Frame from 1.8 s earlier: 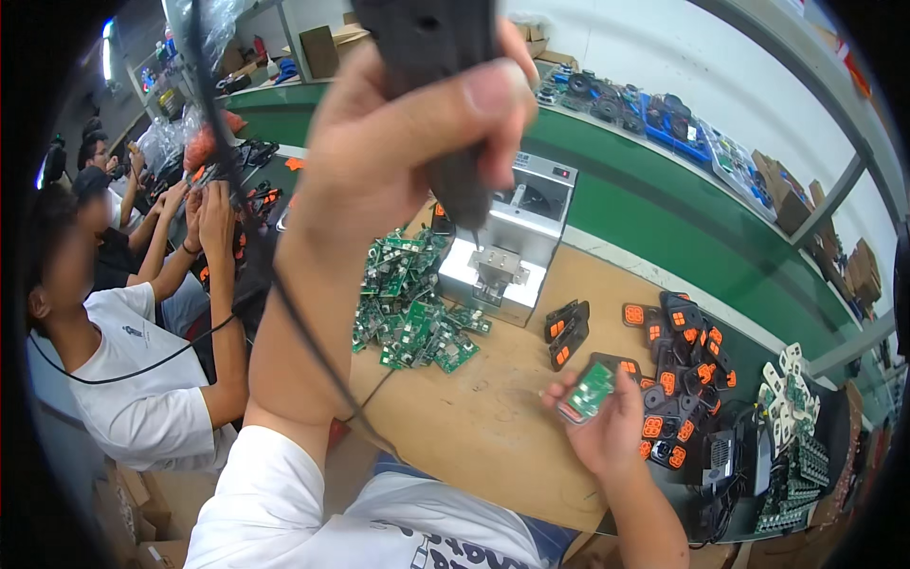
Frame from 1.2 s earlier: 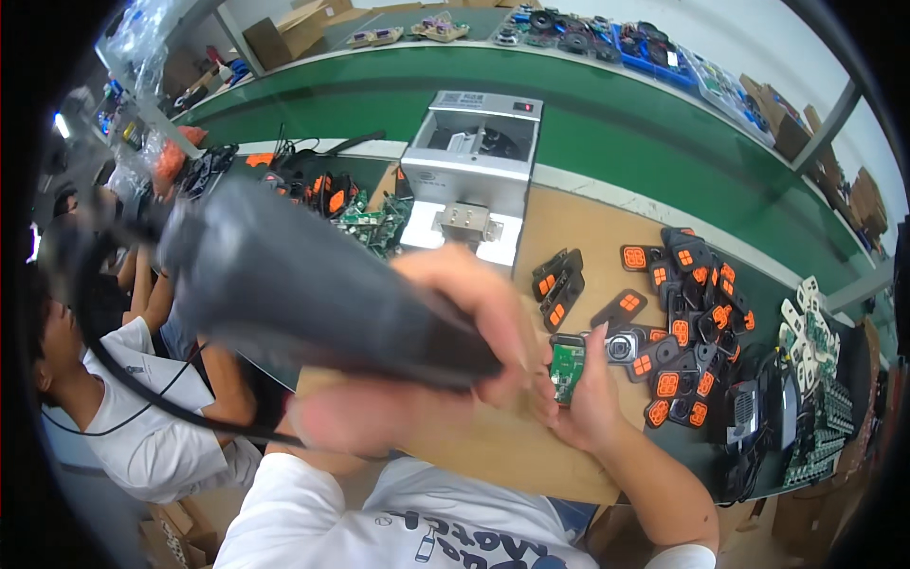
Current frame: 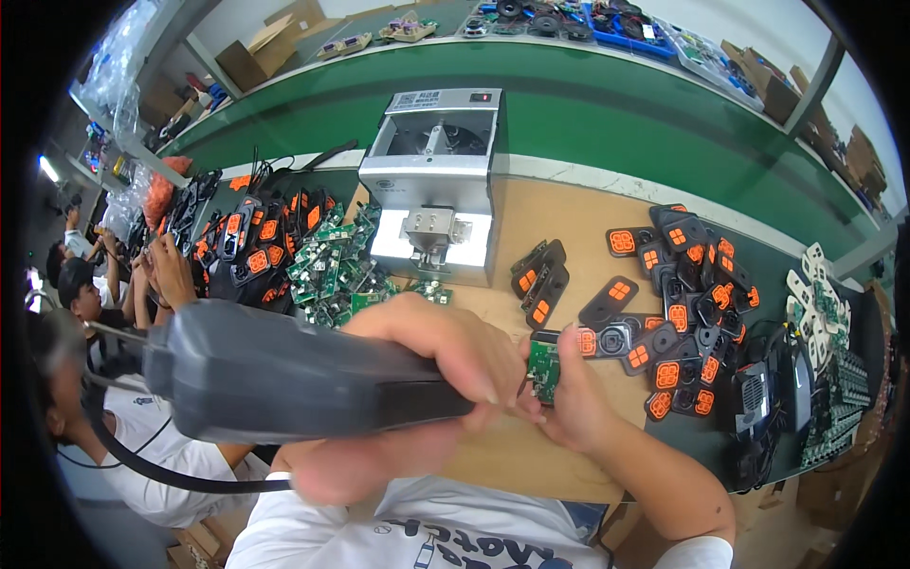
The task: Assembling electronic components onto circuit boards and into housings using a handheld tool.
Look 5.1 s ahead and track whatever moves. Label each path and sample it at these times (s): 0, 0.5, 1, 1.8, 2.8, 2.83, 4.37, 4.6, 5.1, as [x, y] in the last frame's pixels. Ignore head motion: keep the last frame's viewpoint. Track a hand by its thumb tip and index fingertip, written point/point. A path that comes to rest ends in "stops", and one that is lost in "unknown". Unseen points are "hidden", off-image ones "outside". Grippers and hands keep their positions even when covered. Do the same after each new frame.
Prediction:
black electric screwdriver: [306, 377] [338, 396] [383, 377] [419, 67] stops
black housing with fitted circuit board: [545, 367] [542, 367] [546, 363] [564, 299] [516, 307] stops
black housing with orange buttons: [607, 302] [607, 302] [607, 302] hidden [598, 304] [588, 308] [529, 344] [546, 378] [545, 387]
green circuit board: hidden hidden hidden [395, 332] [450, 324] [459, 322] [526, 377] [543, 390] [547, 396]
left hand: [285, 515]/[476, 376] [428, 478]/[488, 380] [396, 516]/[525, 366] [400, 350]/[390, 296] [455, 333]/[461, 308] [468, 336]/[475, 310] [521, 389]/[506, 342] [529, 405]/[528, 353] [533, 422]/[533, 376]
right hand: [574, 319]/[523, 356] [572, 317]/[520, 358] [569, 315]/[529, 356] [568, 291]/[576, 289] [626, 301]/[617, 280] [620, 304]/[610, 286] [537, 376]/[533, 333] [548, 396]/[563, 357] [540, 406]/[568, 382]

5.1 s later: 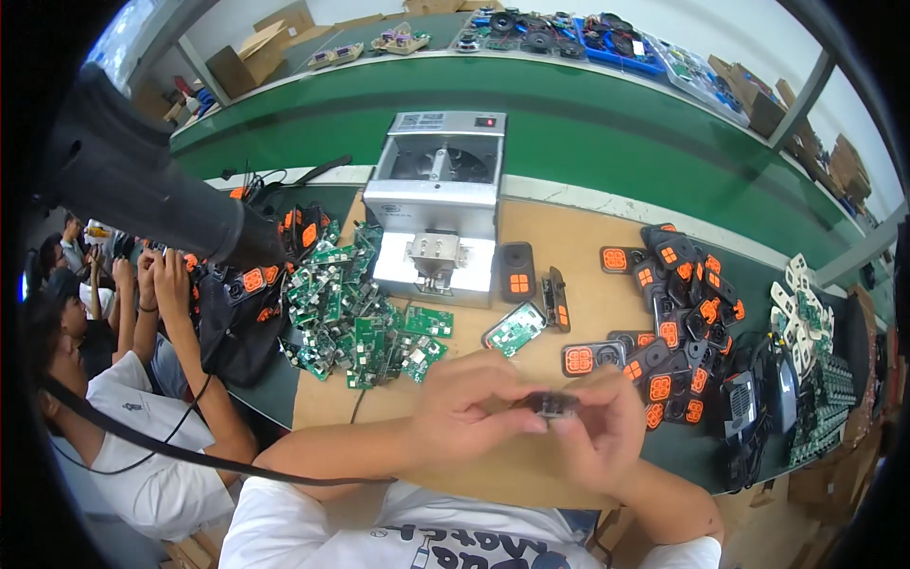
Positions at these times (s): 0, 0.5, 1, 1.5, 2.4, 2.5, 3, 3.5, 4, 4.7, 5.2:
black electric screwdriver: [135, 185] [311, 84] [284, 259] [339, 404] [345, 424] [350, 424] [362, 427] [400, 424] [227, 200] [323, 38] [323, 38]
black housing with orange buttons: [549, 404] [574, 382] [542, 397] [539, 398] [539, 393] [541, 393] [540, 394] [546, 393] [572, 346] [572, 271] [572, 271]
green circuit board: [555, 414] [574, 384] [542, 398] [540, 401] [539, 396] [541, 396] [540, 397] [548, 394] hidden hidden hidden
black housing with orange buttons: [593, 357] [593, 357] [593, 357] [593, 357] [593, 357] [593, 357] [593, 357] [593, 357] [599, 357] [605, 358] [568, 359]
green circuit board: hidden hidden hidden hidden hidden hidden hidden hidden [433, 361] [437, 356] [521, 393]
left hand: [541, 437]/[540, 395] [256, 28]/[377, 43] [181, 353]/[408, 281] [335, 535]/[504, 393] [378, 565]/[508, 397] [375, 560]/[505, 394] [429, 506]/[506, 406] [505, 478]/[522, 412] [352, 327]/[335, 189] [433, 394]/[424, 375] [498, 405]/[504, 387]
right hand: [548, 423]/[574, 400] [607, 346]/[565, 360] [579, 343]/[522, 379] [568, 348]/[516, 387] [570, 342]/[520, 384] [572, 342]/[520, 384] [571, 344]/[520, 383] [575, 340]/[526, 379] [594, 334]/[576, 328] [612, 370]/[629, 344] [573, 370]/[582, 341]

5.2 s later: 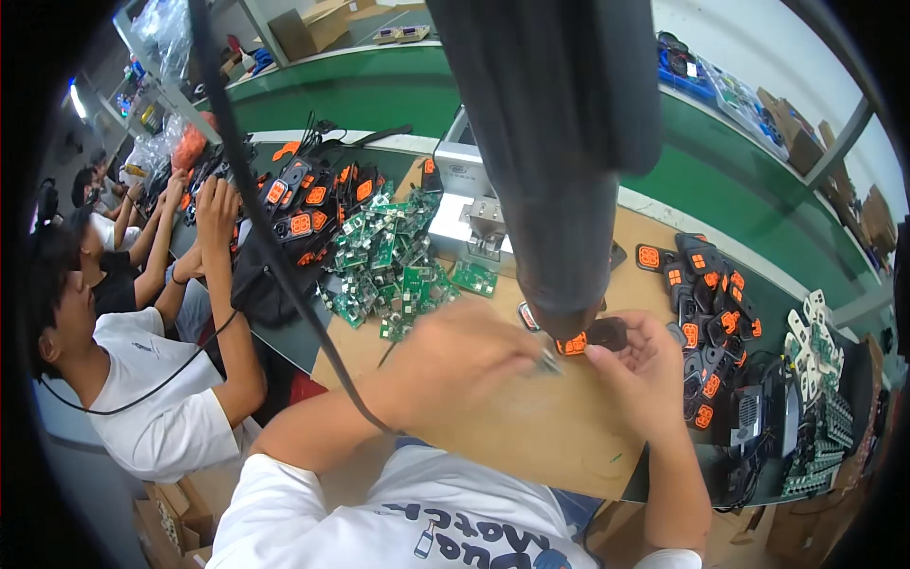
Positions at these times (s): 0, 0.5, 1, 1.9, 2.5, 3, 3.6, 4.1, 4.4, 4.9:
black electric screwdriver: [547, 121] [547, 121] [547, 121] [547, 121] [458, 78] [433, 131] [442, 345] [461, 377] [446, 229] [331, 98]
black housing with orange buttons: [591, 337] [620, 349] [601, 333] [575, 359] [579, 372] [573, 374] [568, 379] [566, 377] [570, 362] [605, 302]
green circuit board: [545, 361] [588, 364] [594, 354] [558, 327] [581, 372] [572, 376] [565, 383] [565, 379] [567, 364] hidden
left hand: [523, 366]/[533, 348] [578, 358]/[583, 347] [590, 359]/[597, 321] [571, 344]/[544, 302] [525, 86]/[510, 103] [371, 93]/[497, 163] [397, 452]/[584, 359] [584, 416]/[589, 375] [356, 309]/[597, 289] [444, 315]/[430, 281]
right hand: [595, 346]/[607, 320] [597, 357]/[599, 339] [610, 347]/[623, 319] [616, 337]/[607, 321] [603, 327]/[570, 340] [610, 322]/[558, 354] [606, 324]/[553, 361] [601, 324]/[553, 353] [608, 318]/[558, 334] [627, 298]/[643, 273]

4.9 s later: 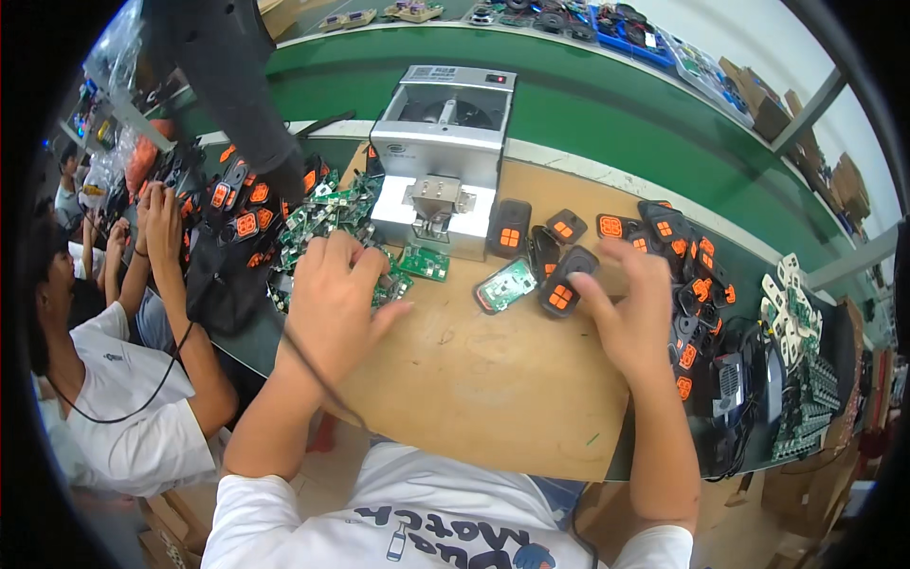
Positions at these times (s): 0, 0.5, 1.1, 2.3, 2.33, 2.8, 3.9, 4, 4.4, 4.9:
black electric screwdriver: [227, 71] [227, 71] [227, 71] [227, 71] [227, 71] [227, 71] [442, 24] [403, 48] [225, 285] [340, 355]
black housing with orange buttons: [617, 228] [617, 228] [588, 303] [566, 329] [569, 326] [546, 372] [536, 370] [522, 371] stops
green circuit board: [424, 263] [428, 267] [513, 314] [554, 367] [556, 358] [543, 379] [543, 373] [524, 376] [518, 374] [527, 375]
left hand: [398, 306]/[381, 271] [409, 281]/[412, 248] [484, 330]/[495, 315] [512, 375]/[539, 355] [514, 376]/[535, 346] [526, 392]/[536, 351] outside/[505, 61] [432, 4]/[457, 74] [151, 373]/[409, 291] [339, 460]/[519, 364]
right hand: [591, 275]/[608, 248] [621, 242]/[621, 210] [589, 317]/[583, 280] [571, 319]/[546, 327] [566, 329]/[551, 321] [529, 421]/[562, 362] [568, 318]/[515, 337] [547, 324]/[494, 341] [554, 319]/[494, 351] [552, 321]/[499, 353]

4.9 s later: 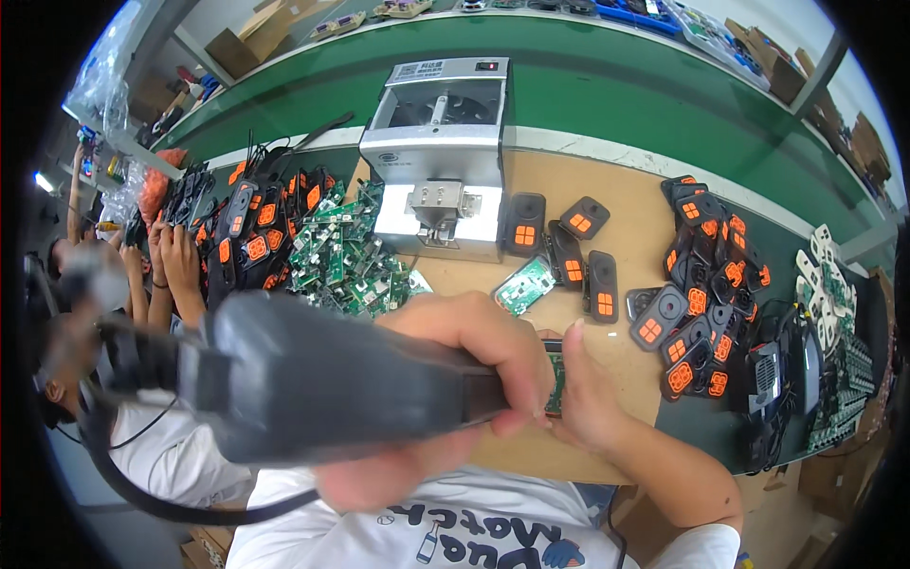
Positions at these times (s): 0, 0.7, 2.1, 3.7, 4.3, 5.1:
black electric screwdriver: [348, 384] [231, 242] [246, 63] stops
black housing with orange buttons: [552, 377] [572, 360] [590, 267] stops
green circuit board: [553, 381] [567, 359] hidden hidden hidden hidden
black housing with orange buttons: hidden hidden [627, 297] [551, 377] [555, 349] [531, 427]
green circuit board: hidden hidden [554, 337] [558, 394] [547, 378] [535, 437]
left hand: [321, 521]/[525, 398] [410, 326]/[520, 188] [530, 349]/[536, 325] [532, 405]/[541, 363] [540, 374]/[533, 352] [510, 440]/[504, 409]
right hand: [578, 320]/[524, 358] [610, 301]/[573, 318] [658, 265]/[637, 268] [548, 410]/[574, 364] [566, 373]/[577, 350] [529, 452]/[541, 409]

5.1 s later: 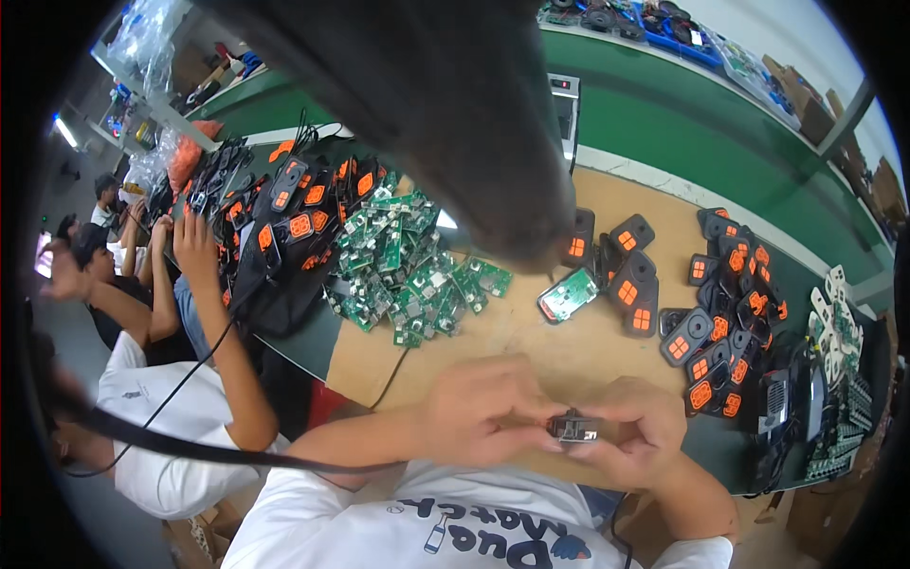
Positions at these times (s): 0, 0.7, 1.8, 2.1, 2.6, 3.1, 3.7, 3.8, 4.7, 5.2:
black electric screwdriver: [441, 92] [441, 92] [452, 41] [447, 79] [390, 309] [445, 319] [527, 321] [527, 310] [489, 329] [231, 132]
black housing with orange buttons: [573, 424] [572, 398] [602, 385] [583, 383] [576, 374] [576, 372] [585, 389] [586, 386] [589, 376] [632, 361]
green circuit board: [576, 434] [576, 409] [603, 389] [583, 387] [577, 377] [576, 375] [585, 387] [586, 386] [589, 375] [622, 356]
left hand: [549, 436]/[550, 404] [557, 418]/[566, 379] outside/[571, 37] [511, 56]/[515, 96] [415, 486]/[573, 353] [516, 462]/[586, 349] [568, 430]/[588, 372] [570, 427]/[591, 368] [598, 409]/[591, 339] [497, 268]/[515, 275]
right hand: [568, 448]/[586, 407] [572, 421]/[586, 379] [622, 355]/[587, 350] [608, 330]/[559, 351] [609, 324]/[551, 351] [610, 322]/[550, 348] [608, 324]/[566, 350] [607, 324]/[565, 350] [606, 326]/[573, 348] [651, 317]/[641, 323]

